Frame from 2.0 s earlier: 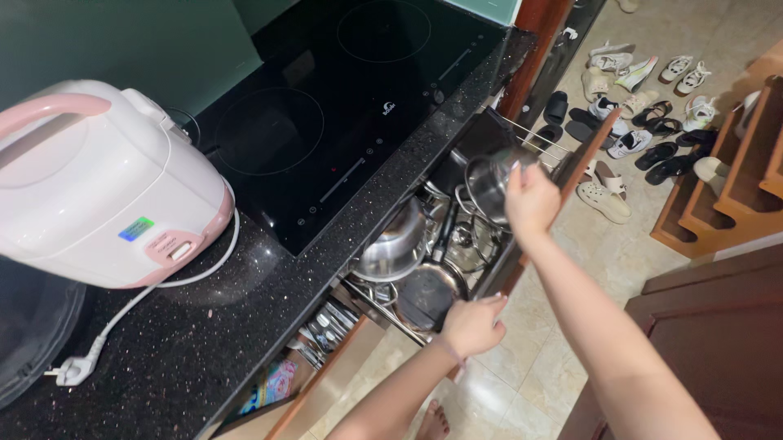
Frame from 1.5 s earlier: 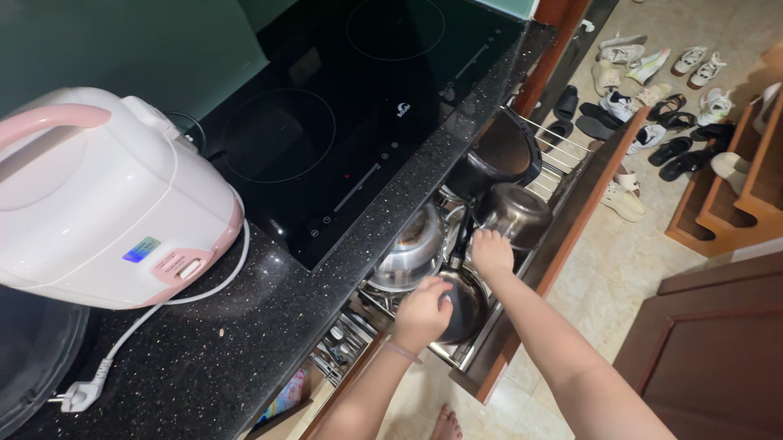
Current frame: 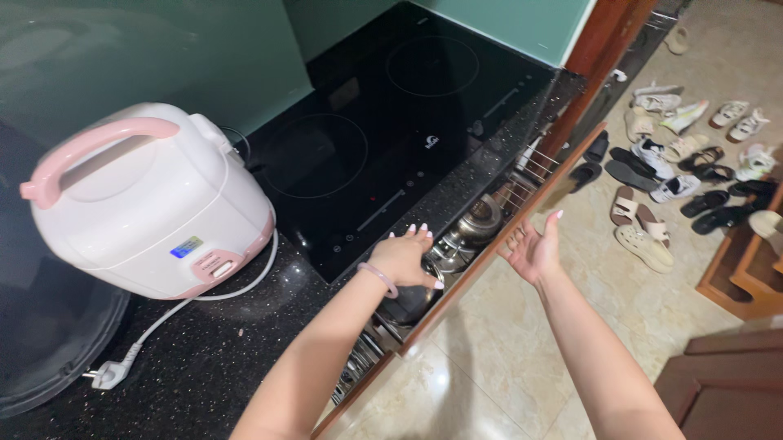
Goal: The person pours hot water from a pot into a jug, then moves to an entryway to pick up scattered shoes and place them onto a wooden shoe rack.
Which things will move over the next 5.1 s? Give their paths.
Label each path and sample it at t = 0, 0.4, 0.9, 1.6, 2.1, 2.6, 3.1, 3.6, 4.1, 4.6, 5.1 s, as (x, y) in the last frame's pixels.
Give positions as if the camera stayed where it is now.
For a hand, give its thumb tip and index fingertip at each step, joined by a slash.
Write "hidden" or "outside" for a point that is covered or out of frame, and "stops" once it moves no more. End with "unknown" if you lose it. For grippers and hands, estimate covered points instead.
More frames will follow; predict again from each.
wide wood-front drawer with wire pot rack: (487, 247) (456, 239) (418, 281) (418, 281) (418, 281) (418, 281) (418, 281) (418, 281) (418, 281) (418, 281) hidden
wood-front cutlery drawer: (358, 373) (358, 373) (358, 373) (325, 383) (343, 365) (343, 365) (343, 365) hidden hidden hidden hidden
left hand: (436, 290)/(429, 236) (435, 283)/(430, 232) (404, 282)/(408, 249) (304, 344)/(309, 309) (224, 340)/(169, 317) (191, 362)/(151, 336) (363, 298)/(338, 257) (571, 251)/(584, 227) (678, 160)/(688, 143) (738, 99)/(740, 56) (717, 96)/(714, 93)
right hand: (562, 213)/(515, 211) (501, 187)/(458, 197) (446, 312)/(436, 314) (412, 314)/(396, 310) (391, 284)/(417, 260) (185, 258)/(267, 203) (402, 245)/(448, 198) (692, 258)/(728, 243) outside outside outside

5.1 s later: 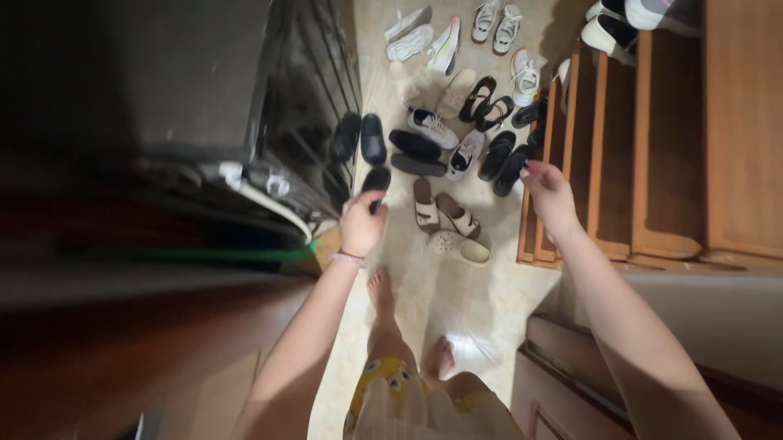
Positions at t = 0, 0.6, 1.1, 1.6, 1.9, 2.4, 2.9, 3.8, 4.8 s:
brown sandal with cream strap: (425, 205) (425, 205) (428, 203) (458, 176) (466, 169) (498, 175) (503, 199) (520, 216) (537, 214)
brown sandal with cream strap: (458, 215) (458, 215) (458, 211) (471, 197) (460, 192) (470, 185) (486, 217) (522, 236) (527, 229)
left hand: (383, 206)/(381, 194) (417, 166)/(416, 158) (431, 205)/(433, 198) (454, 178)/(459, 180) (465, 165)/(468, 164) (476, 181)/(488, 177) (492, 205)/(495, 208) (522, 231)/(523, 228) (563, 227)/(564, 231)
right hand: (524, 174)/(527, 167) (477, 187)/(476, 183) (466, 224)/(462, 221) (465, 193)/(470, 169) (464, 178)/(463, 176) (486, 187)/(480, 184) (515, 198)/(524, 188) (544, 211)/(547, 208) (554, 212)/(555, 209)

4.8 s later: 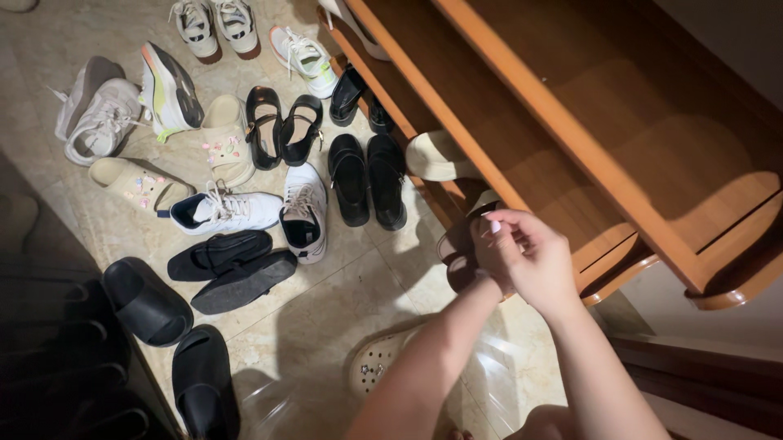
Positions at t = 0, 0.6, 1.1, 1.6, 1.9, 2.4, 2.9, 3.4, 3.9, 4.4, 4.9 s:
brown sandal with cream strap: (465, 235) (479, 224) (477, 238) (487, 229) stops
brown sandal with cream strap: (471, 269) (516, 268) (513, 273) (527, 268) (528, 266) (513, 267) stops
cream clog with charms: (389, 359) (389, 359) (389, 359) (389, 359) (389, 359) (389, 359) (379, 294) (362, 237) (373, 264) (413, 201) (440, 190)
cream clog: (443, 158) (443, 158) (443, 158) (443, 158) (443, 158) (443, 158) (443, 158) (459, 171) (434, 163) (356, 132) (405, 143)
left hand: (516, 225)/(521, 227) (497, 235)/(508, 227) (444, 242)/(430, 223) (447, 238)/(441, 246) (449, 232)/(446, 237) (385, 199)/(381, 206) (357, 189)/(362, 187) (452, 179)/(446, 153) (432, 157)/(432, 144) (362, 138)/(360, 133) (440, 175)/(437, 142)
right hand: (497, 229)/(492, 220) (467, 243)/(480, 234) (478, 230)/(532, 233) (520, 241)/(541, 239) (526, 229)/(579, 235) (378, 291)/(399, 299) (383, 280)/(383, 271) (387, 230)/(379, 204) (383, 250)/(378, 235) (427, 195)/(441, 187) (457, 187)/(488, 189)

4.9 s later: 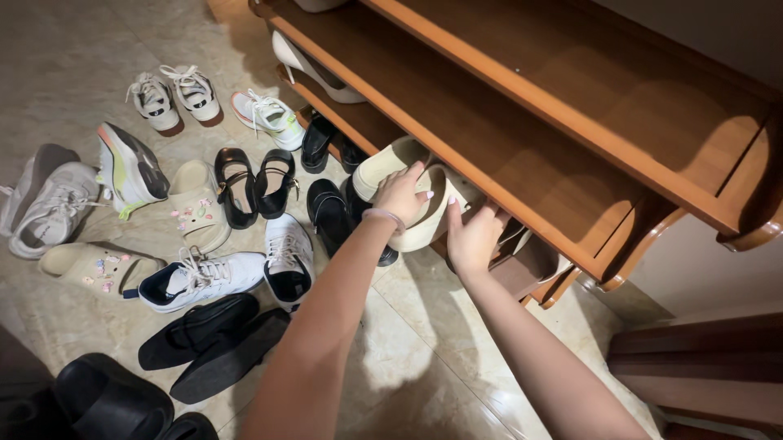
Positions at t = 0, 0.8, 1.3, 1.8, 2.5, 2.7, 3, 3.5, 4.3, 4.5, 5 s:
cream clog with charms: (434, 205) (444, 191) (432, 195) stops
cream stiletto pump: (321, 4) (321, 4) (321, 4) (321, 4) (321, 4) outside (225, 74) (226, 162) (139, 189) (140, 176) (175, 71)
cream stiletto pump: (314, 71) (314, 71) (314, 71) (314, 71) (314, 71) (314, 71) (314, 71) (321, 74) (183, 179) (175, 192) (220, 106)
left hand: (428, 195)/(419, 164) (418, 169)/(412, 170) (366, 200)/(347, 171) (213, 215)/(194, 198) (183, 222)/(170, 206) (188, 209)/(179, 198) (175, 158)/(120, 117) (198, 190)/(190, 188) (168, 236)/(159, 232) (159, 233)/(155, 227) (161, 141)/(138, 115)
right hand: (450, 199)/(481, 197) (400, 240)/(424, 194) (398, 239)/(396, 198) (270, 193)/(273, 146) (269, 22)/outside outside (220, 120)/(209, 111) (303, 83)/(320, 66) (155, 211)/(144, 207) (156, 211)/(116, 204) (204, 114)/(176, 102)

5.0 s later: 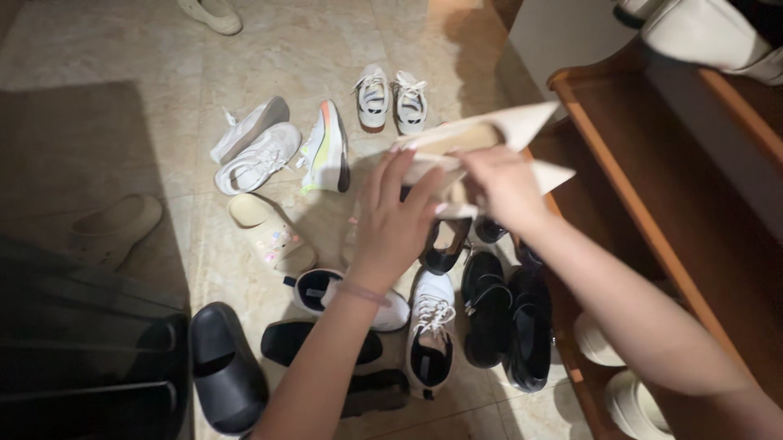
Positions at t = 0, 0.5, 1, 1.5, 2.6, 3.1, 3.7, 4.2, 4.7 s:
cream stiletto pump: (477, 132) (607, 48) (600, 38) hidden (537, 46) stops
cream stiletto pump: (495, 183) (620, 127) (628, 112) (620, 94) (587, 112) (596, 92) (594, 101) (590, 111) (613, 89)
left hand: (439, 206)/(440, 176) (486, 210)/(478, 171) (488, 216)/(485, 197) (485, 244)/(485, 232) (467, 263)/(468, 252) (465, 260)/(466, 253) (453, 266)/(453, 258) (445, 264)/(447, 256) (442, 264)/(443, 254)
right hand: (471, 179)/(455, 158) (629, 96)/(627, 81) (638, 85)/(643, 76) (615, 105)/(616, 92) (597, 86)/(616, 69) (579, 110)/(609, 61) (562, 130)/(600, 77) (577, 141)/(600, 80) (606, 116)/(636, 80)

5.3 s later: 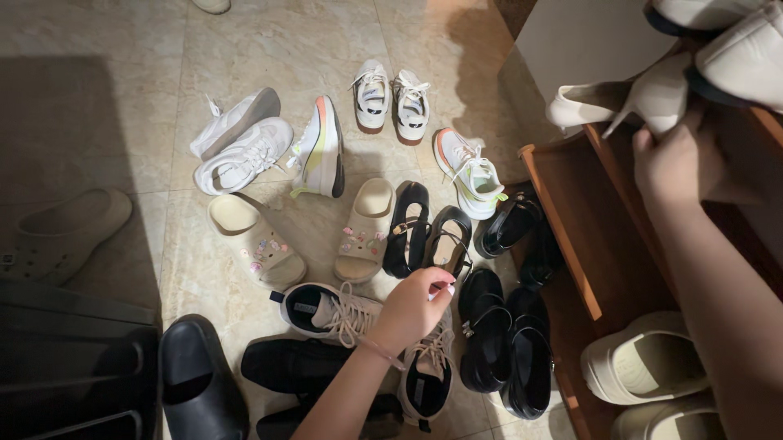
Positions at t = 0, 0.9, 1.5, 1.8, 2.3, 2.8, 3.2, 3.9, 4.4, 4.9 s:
cream stiletto pump: (587, 105) (596, 103) (624, 66) (631, 63) (643, 82) (643, 82) hidden hidden hidden hidden
cream stiletto pump: (667, 108) (673, 135) (670, 137) (670, 138) (669, 125) (687, 145) hidden hidden hidden hidden
white sneaker with navy lining: (334, 315) (334, 315) (334, 315) (334, 315) (334, 315) (334, 315) (334, 315) (329, 312) (339, 322) (344, 289)
white sneaker with navy lining: (427, 370) (427, 370) (427, 370) (427, 370) (427, 370) (427, 370) (427, 370) (427, 370) (427, 370) (409, 337)
left hand: (448, 289)/(448, 278) (576, 137)/(542, 93) (614, 48)/(610, 49) (612, 56)/(609, 49) (525, 166)/(518, 157) (388, 260)/(386, 243) (289, 305)/(280, 288) (298, 336)/(283, 300) (314, 344)/(315, 339) (367, 303)/(357, 276)
right hand: (648, 137)/(671, 131) (652, 167)/(695, 124) (648, 166)/(689, 126) (647, 168)/(687, 129) (663, 170)/(677, 163) (587, 192)/(610, 161) (370, 278)/(373, 254) (356, 324)/(351, 286) (434, 376)/(421, 319) (432, 317)/(431, 283)

